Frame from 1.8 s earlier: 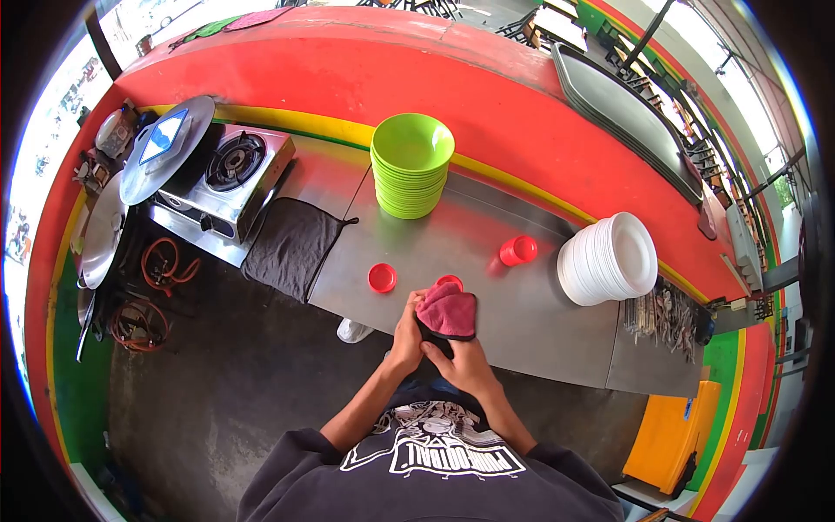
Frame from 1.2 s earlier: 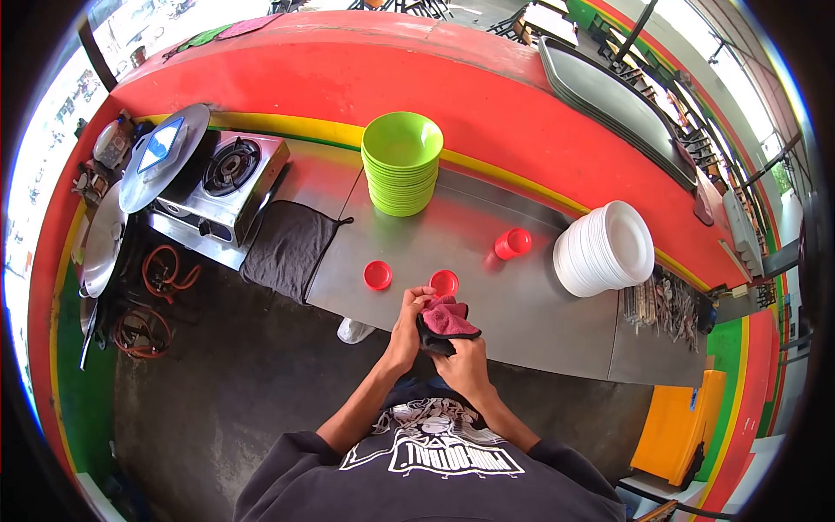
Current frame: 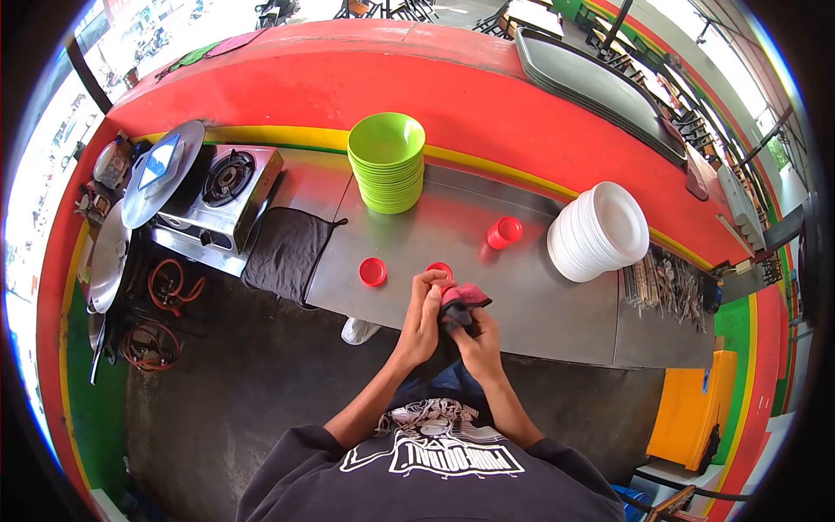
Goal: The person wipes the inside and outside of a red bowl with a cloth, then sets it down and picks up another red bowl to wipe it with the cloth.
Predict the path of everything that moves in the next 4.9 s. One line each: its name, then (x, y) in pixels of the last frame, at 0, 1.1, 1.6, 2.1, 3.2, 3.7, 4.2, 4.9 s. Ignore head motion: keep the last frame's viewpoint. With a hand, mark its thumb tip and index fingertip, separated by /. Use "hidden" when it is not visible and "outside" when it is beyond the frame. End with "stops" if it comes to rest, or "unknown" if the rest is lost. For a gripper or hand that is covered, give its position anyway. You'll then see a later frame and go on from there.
maroon and black cloth: (462, 303) (554, 311) (553, 309) (572, 324) (558, 307) (558, 313) (547, 327) (543, 332)
small red bowl: (442, 290) (535, 305) (534, 315) (525, 345) (548, 317) (540, 319) (537, 335) (536, 338)
left hand: (436, 289)/(445, 277) (529, 296)/(536, 294) (530, 309)/(533, 299) (515, 315)/(517, 324) (547, 318)/(544, 297) (530, 309)/(531, 301) (534, 305)/(532, 308) (534, 308)/(524, 326)
right hand: (447, 322)/(447, 310) (539, 336)/(541, 320) (548, 319)/(543, 314) (580, 324)/(575, 317) (555, 321)/(556, 306) (551, 319)/(552, 307) (544, 328)/(542, 315) (539, 335)/(538, 321)

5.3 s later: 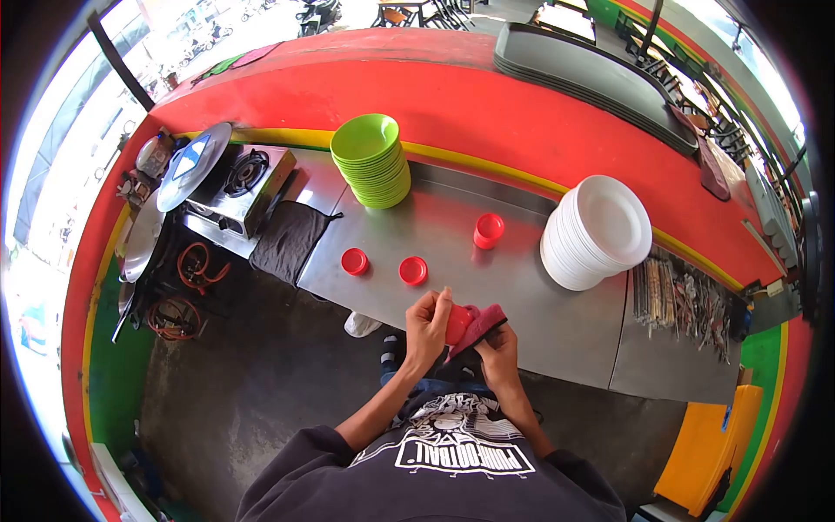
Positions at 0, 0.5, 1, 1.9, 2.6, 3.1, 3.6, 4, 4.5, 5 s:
maroon and black cloth: (480, 328) (488, 325) (475, 331) (492, 334) (491, 333) (480, 329) (487, 319) (489, 310) (483, 304) (480, 321)
small red bowl: (457, 324) (464, 318) (455, 329) (468, 325) (467, 329) (466, 323) (462, 319) (466, 310) (463, 303) (457, 311)
left hand: (446, 292)/(449, 313) (448, 296)/(448, 321) (451, 304)/(448, 323) (459, 322)/(464, 314) (459, 317)/(461, 306) (464, 308)/(468, 299) (454, 292)/(459, 285) (457, 287)/(461, 281) (453, 286)/(458, 281) (446, 301)/(450, 290)
right hand: (469, 333)/(475, 319) (477, 325)/(485, 307) (468, 334)/(476, 318) (484, 331)/(491, 315) (483, 332)/(491, 317) (468, 336)/(478, 320) (467, 334)/(479, 310) (473, 325)/(482, 305) (467, 317)/(476, 297) (483, 311)/(478, 314)

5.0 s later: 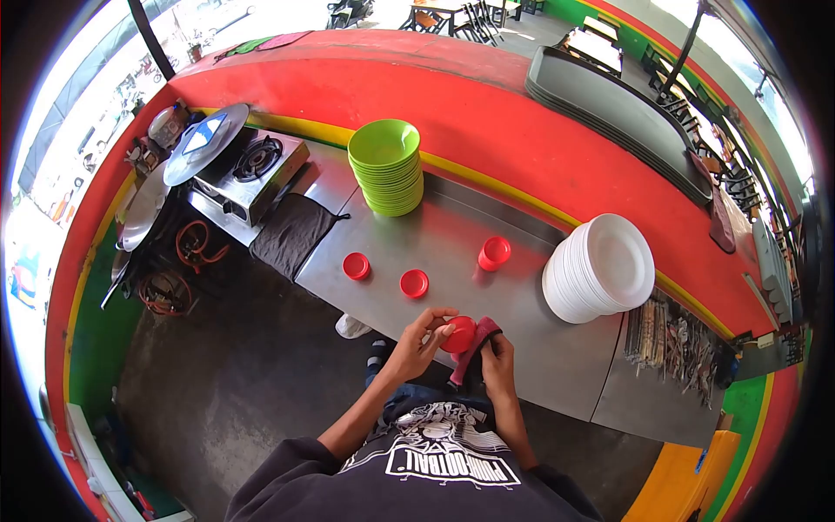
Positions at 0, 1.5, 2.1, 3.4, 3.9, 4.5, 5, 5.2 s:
maroon and black cloth: (478, 346) (370, 275) (374, 271) (377, 315) (423, 313) (423, 307) stops
small red bowl: (457, 334) (349, 270) (354, 265) stops
left hand: (449, 325)/(453, 314) (334, 270)/(340, 247) (341, 265)/(345, 243) (357, 262)/(361, 256) (396, 283)/(400, 270) (397, 276)/(401, 266) stops
right hand: (482, 337)/(476, 339) (362, 276)/(365, 273) (366, 269)/(369, 271) (413, 311)/(398, 303) (439, 309)/(429, 309) (431, 301)/(424, 312) stops

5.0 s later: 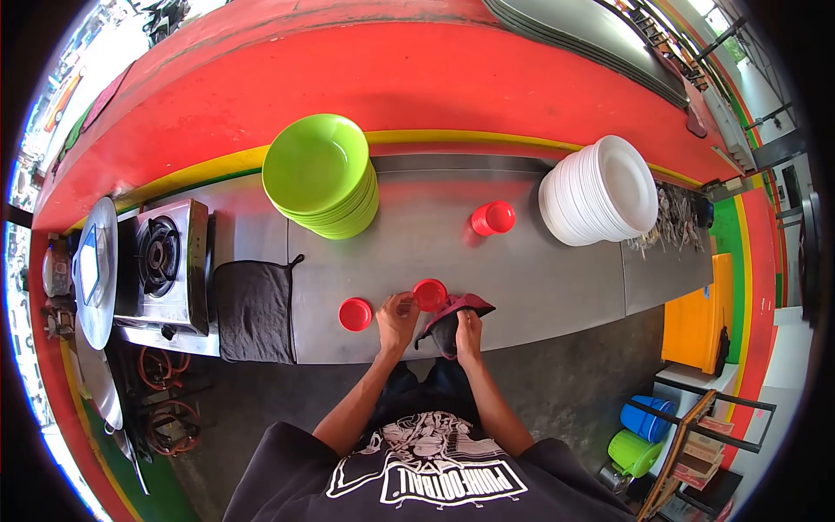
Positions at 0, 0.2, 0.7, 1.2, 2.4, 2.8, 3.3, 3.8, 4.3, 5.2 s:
maroon and black cloth: (453, 320) (452, 322) (462, 335) (426, 354) (383, 380) (377, 374) (370, 375) (370, 387) (366, 398) (361, 398)
small red bowl: (429, 295) (429, 296) (437, 333) (397, 350) (369, 350) (368, 351) (360, 363) (365, 362) (361, 368) (354, 371)
left hand: (416, 303)/(412, 294) (415, 304)/(410, 298) (420, 339)/(420, 328) (364, 333)/(400, 335) (350, 356)/(369, 348) (348, 356)/(364, 345) (330, 354)/(357, 352) (344, 363)/(360, 359) (331, 368)/(357, 358) (327, 376)/(350, 363)
right hand: (460, 308)/(459, 321) (464, 310)/(460, 324) (454, 340)/(456, 338) (420, 362)/(423, 358) (375, 405)/(381, 398) (374, 399)/(367, 387) (370, 402)/(370, 388) (364, 414)/(365, 400) (360, 425)/(361, 412) (359, 429)/(354, 409)

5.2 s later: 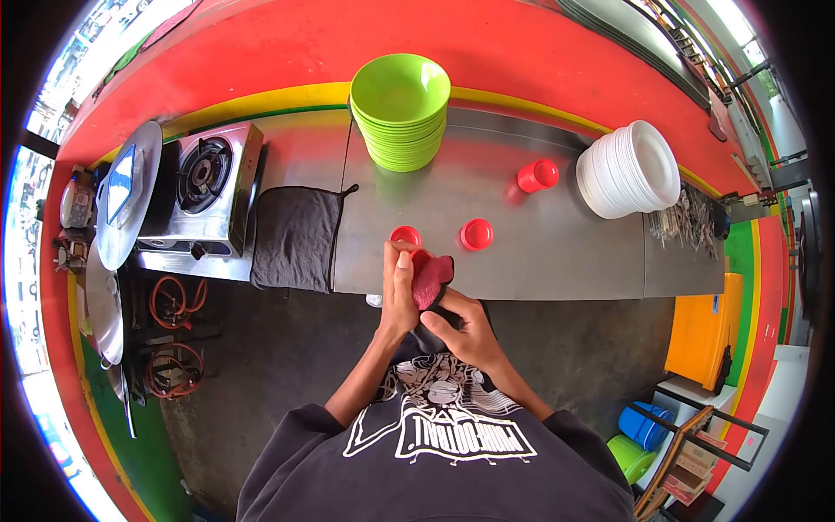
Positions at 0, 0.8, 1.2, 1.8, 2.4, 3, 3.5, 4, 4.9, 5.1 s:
maroon and black cloth: (432, 283) (426, 290) (433, 285) (441, 290) (432, 290) (427, 307) (441, 307) (449, 323) (495, 319) (507, 318)
small red bowl: (419, 268) (414, 269) (413, 282) (414, 294) (401, 285) (415, 293) (422, 299) (439, 294) (485, 298) (498, 313)
left hand: (404, 253)/(422, 252) (396, 261)/(416, 255) (395, 260)/(418, 254) (414, 285)/(407, 275) (368, 252)/(395, 271) (416, 263)/(406, 284) (407, 262)/(419, 287) (406, 266)/(433, 285) (470, 264)/(482, 294) (509, 277)/(499, 307)
right hand: (425, 317)/(420, 298) (417, 323)/(415, 309) (418, 318)/(422, 305) (426, 313)/(429, 297) (418, 304)/(417, 289) (425, 310)/(419, 295) (434, 313)/(427, 294) (458, 306)/(448, 289) (498, 311)/(485, 306) (514, 307)/(502, 307)

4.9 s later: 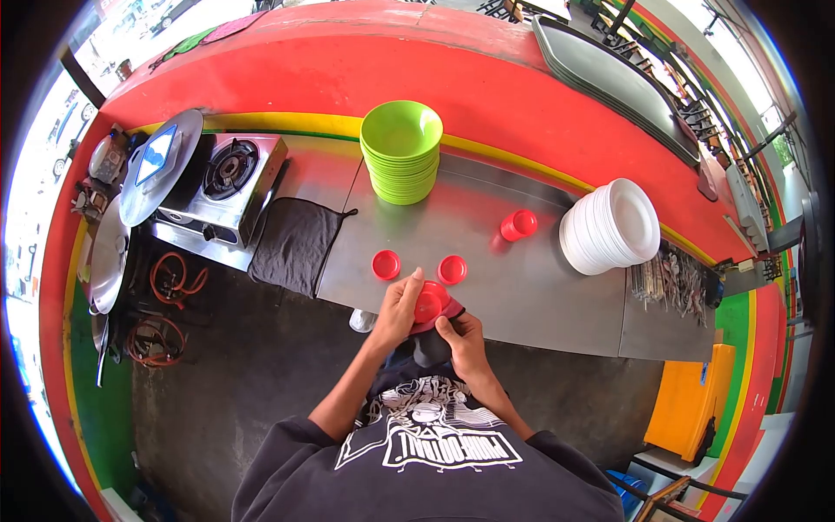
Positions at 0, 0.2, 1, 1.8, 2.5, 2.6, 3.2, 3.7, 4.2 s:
maroon and black cloth: (437, 326) (448, 326) (419, 313) (444, 309) (434, 311) (435, 312) (453, 288) stops
small red bowl: (428, 303) (438, 318) (409, 302) (431, 298) (423, 293) (424, 298) (427, 274) (425, 276) (418, 268)
left hand: (418, 271)/(427, 300) (451, 287)/(441, 315) (414, 274)/(417, 295) (419, 268)/(432, 290) (415, 261)/(419, 283) (423, 269)/(422, 291) (414, 255)/(416, 283) (414, 254)/(415, 281) (404, 250)/(404, 277)
right hand: (440, 318)/(431, 315) (454, 317)/(446, 318) (427, 297)/(419, 302) (445, 307)/(439, 303) (439, 296)/(431, 294) (441, 298)/(434, 297) (429, 311)/(428, 300) (432, 309)/(431, 297) (447, 293)/(444, 288)

